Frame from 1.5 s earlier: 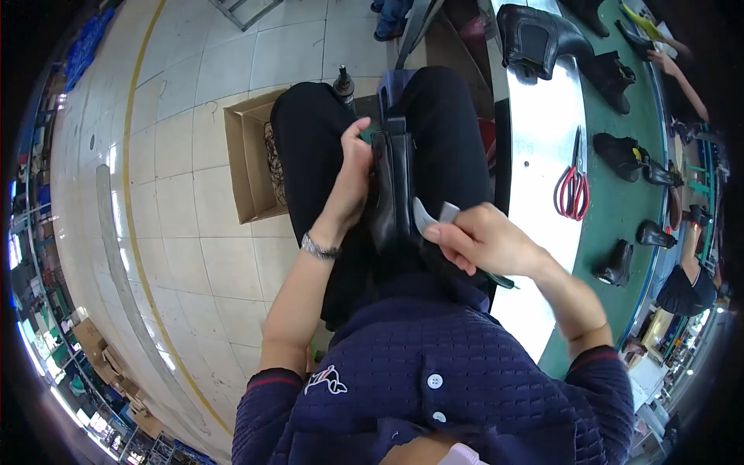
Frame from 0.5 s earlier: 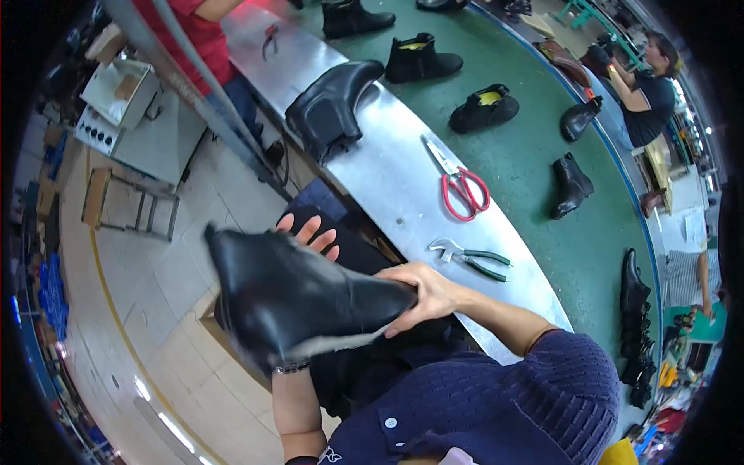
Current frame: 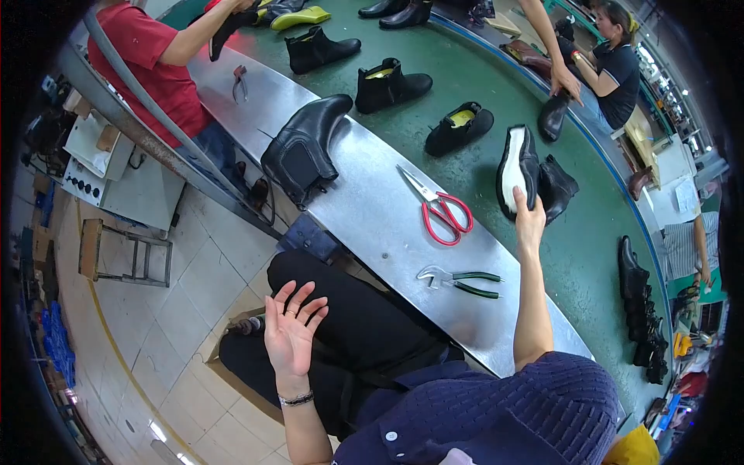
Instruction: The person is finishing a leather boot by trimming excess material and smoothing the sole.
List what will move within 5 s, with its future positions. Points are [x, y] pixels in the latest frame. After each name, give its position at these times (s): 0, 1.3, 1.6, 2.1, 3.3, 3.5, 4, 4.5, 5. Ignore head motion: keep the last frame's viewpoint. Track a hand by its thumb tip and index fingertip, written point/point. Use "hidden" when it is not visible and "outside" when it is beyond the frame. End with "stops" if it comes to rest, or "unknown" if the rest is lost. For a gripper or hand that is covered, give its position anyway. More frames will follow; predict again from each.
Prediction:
black leather ankle boot: [517, 172] [526, 191] stops
black leather ankle boot: hidden [304, 368] [313, 370] [319, 379] [283, 358] [277, 355] [300, 376] [318, 376] [310, 371]
green-handled lasting pliers: [457, 280] [457, 280] [457, 280] [457, 280] [450, 282] [439, 283] [360, 373] [368, 366] [365, 372]
left hand: [266, 299]/[294, 283] [345, 381]/[281, 336] [364, 390]/[290, 354] [296, 364]/[283, 330] [387, 222]/[398, 223] [276, 314]/[296, 300] [285, 357]/[283, 346] [297, 354]/[298, 345] [279, 351]/[295, 346]
right hand: [517, 190]/[528, 191] [249, 343]/[284, 336] [276, 352]/[276, 350] [299, 352]/[278, 327] [415, 286]/[416, 273] [412, 285]/[412, 272] [331, 369]/[363, 385] [335, 378]/[385, 373] [330, 367]/[374, 383]

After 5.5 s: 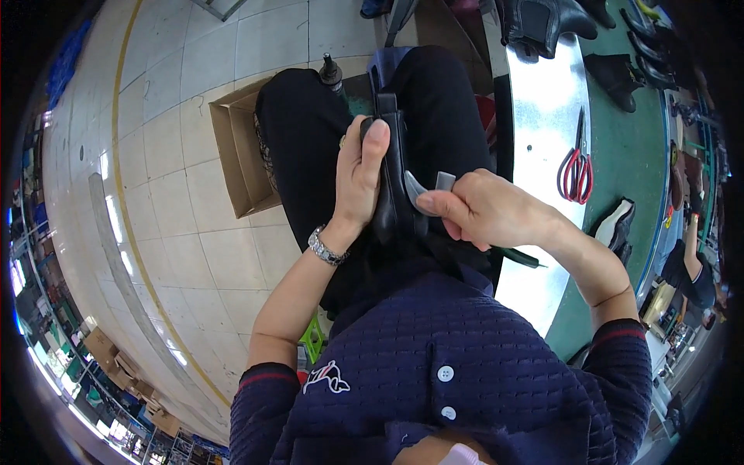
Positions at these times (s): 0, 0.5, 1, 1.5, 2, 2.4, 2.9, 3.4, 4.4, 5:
black leather ankle boot: [392, 174] [394, 162] [368, 107] [328, 123] [323, 112] [313, 119] [325, 139] [331, 123] [343, 115] [353, 115]
green-handled lasting pliers: [459, 215] [487, 215] [521, 206] [471, 118] [388, 56] [406, 74] [444, 94] [447, 105] [374, 57] [369, 50]
thin black tie strap: hidden hidden hidden [323, 90] [329, 82] [318, 81] [307, 105] [316, 95] [338, 88] [343, 90]
left hand: [377, 124]/[384, 139] [381, 232]/[358, 115] [367, 152]/[345, 87] [298, 64]/[327, 78] [301, 50]/[331, 66] [296, 49]/[321, 72] [290, 84]/[317, 88] [320, 78]/[302, 53] [323, 59]/[320, 38] [317, 48]/[318, 41]
right hand: [419, 198]/[468, 239] [458, 192]/[459, 219] [504, 210]/[507, 188] [473, 152]/[463, 92] [406, 98]/[386, 45] [420, 112]/[401, 61] [424, 123]/[425, 74] [432, 128]/[433, 83] [376, 82]/[367, 46] [393, 78]/[368, 34]

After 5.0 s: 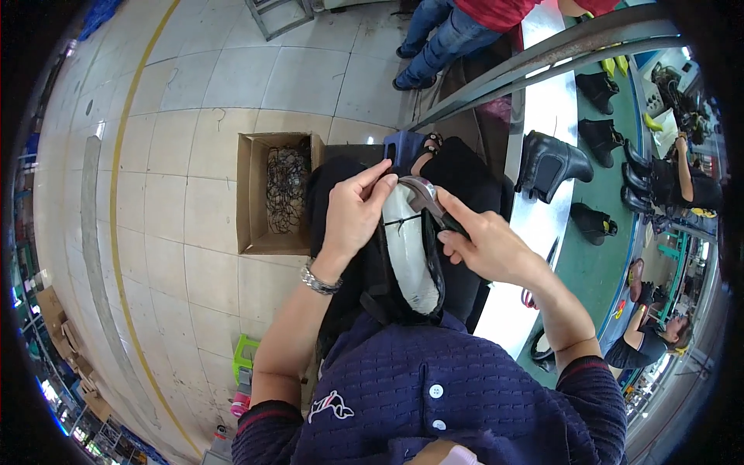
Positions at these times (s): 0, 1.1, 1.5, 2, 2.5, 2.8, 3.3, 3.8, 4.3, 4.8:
black leather ankle boot: [408, 248] [398, 247] [400, 243] [388, 248] [408, 250] [401, 253] [408, 254] [413, 256] [436, 256] [470, 186]
green-handled lasting pliers: [439, 213] [411, 178] [469, 210] [514, 257] [514, 257] [514, 257] [514, 257] [514, 257] [516, 252] [509, 275]
red-handled scissors: [540, 280] [540, 280] [540, 280] [539, 276] [508, 285] [447, 305] [471, 284] [528, 288] stops
thin black tie strap: [402, 220] [391, 208] [383, 207] [362, 203] [400, 208] [398, 215] [397, 214] [273, 157] hidden hidden
left hand: [394, 179]/[391, 164] [393, 196]/[386, 158] [384, 195]/[387, 155] [361, 194]/[360, 159] [387, 215]/[383, 205] [384, 220]/[380, 217] [383, 224]/[386, 219] [241, 220]/[226, 212] [437, 240]/[447, 210] [475, 166]/[468, 150]
right hand: [447, 237]/[438, 188] [425, 201]/[411, 144] [463, 236]/[488, 191] [525, 290]/[541, 285] [501, 309]/[487, 290] [462, 305]/[422, 317] [454, 292]/[450, 306] [518, 296]/[531, 291] [509, 245]/[532, 236] [510, 273]/[510, 248]

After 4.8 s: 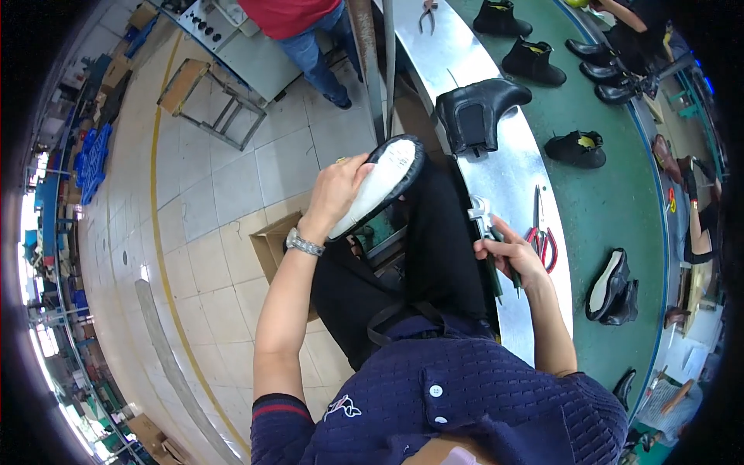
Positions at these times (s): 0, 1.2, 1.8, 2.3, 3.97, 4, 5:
green-handled lasting pliers: [489, 242] [412, 195] [411, 148] [412, 155] [366, 178] [365, 176] [348, 193]
left hand: [378, 169]/[372, 159] [388, 222]/[372, 180] [394, 214]/[379, 180] [393, 212]/[378, 181] [372, 213]/[360, 190] [371, 213]/[360, 190] [355, 225]/[339, 204]
right hand: [487, 239]/[483, 215] [422, 215]/[411, 179] [413, 176]/[406, 130] [420, 182]/[411, 143] [395, 197]/[364, 155] [394, 198]/[363, 154] [374, 213]/[352, 167]

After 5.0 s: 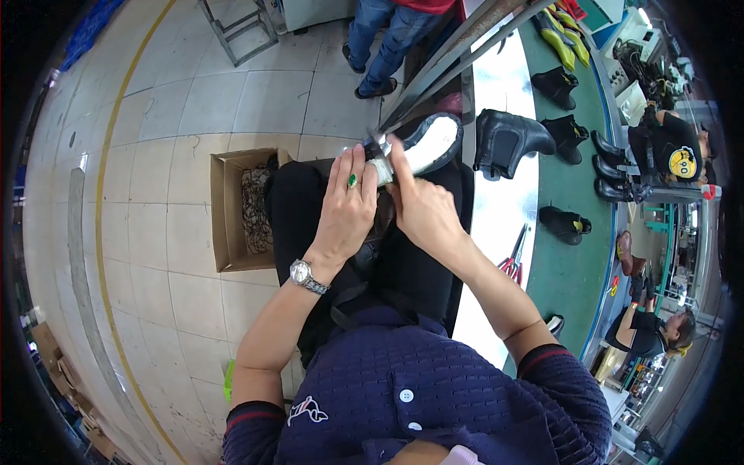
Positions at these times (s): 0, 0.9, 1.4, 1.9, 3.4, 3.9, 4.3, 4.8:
black leather ankle boot: [407, 155] [341, 227] [356, 225] stops
green-handled lasting pliers: [387, 157] [373, 239] [363, 247] [370, 255] [342, 210] [358, 224] [377, 254] [332, 250]
left hand: [366, 191]/[364, 163] [316, 233]/[311, 227] [341, 252]/[333, 237] [332, 212]/[340, 190] [349, 230]/[342, 196] [329, 242]/[339, 211] [323, 245]/[338, 218] [333, 244]/[330, 215]
right hand: [397, 187]/[402, 134] [384, 262]/[368, 215] [394, 267]/[351, 230] [392, 279]/[360, 237] [372, 226]/[330, 192] [385, 247]/[343, 211] [405, 250]/[343, 266] [377, 241]/[311, 233]

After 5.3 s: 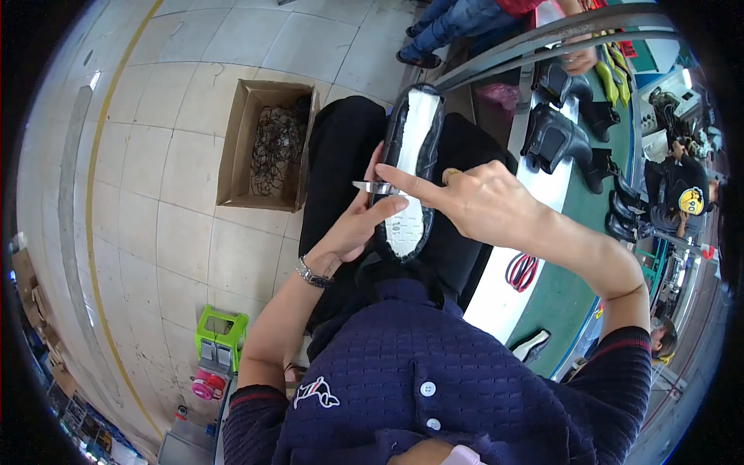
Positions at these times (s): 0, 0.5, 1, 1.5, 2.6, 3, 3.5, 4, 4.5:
black leather ankle boot: [410, 172] [409, 170] [408, 167] [409, 172] [428, 253] [420, 243] [426, 245] [425, 242] [410, 251]
green-handled lasting pliers: [401, 189] [393, 201] [402, 227] [488, 153] [457, 292] [456, 275] [461, 279] [457, 279] [445, 302]
left hand: [402, 202]/[382, 156] [394, 209]/[375, 167] [402, 246]/[392, 187] [421, 161]/[404, 140] [448, 220]/[435, 218] [442, 192]/[430, 202] [443, 204]/[431, 214] [444, 190]/[432, 209] [409, 179]/[438, 212]
right hand: [446, 199]/[385, 161] [444, 214]/[382, 175] [438, 241]/[379, 216] [489, 182]/[480, 161] [442, 284]/[450, 314] [440, 263]/[455, 293] [442, 269]/[464, 300] [439, 261]/[452, 301] [435, 293]/[438, 316]

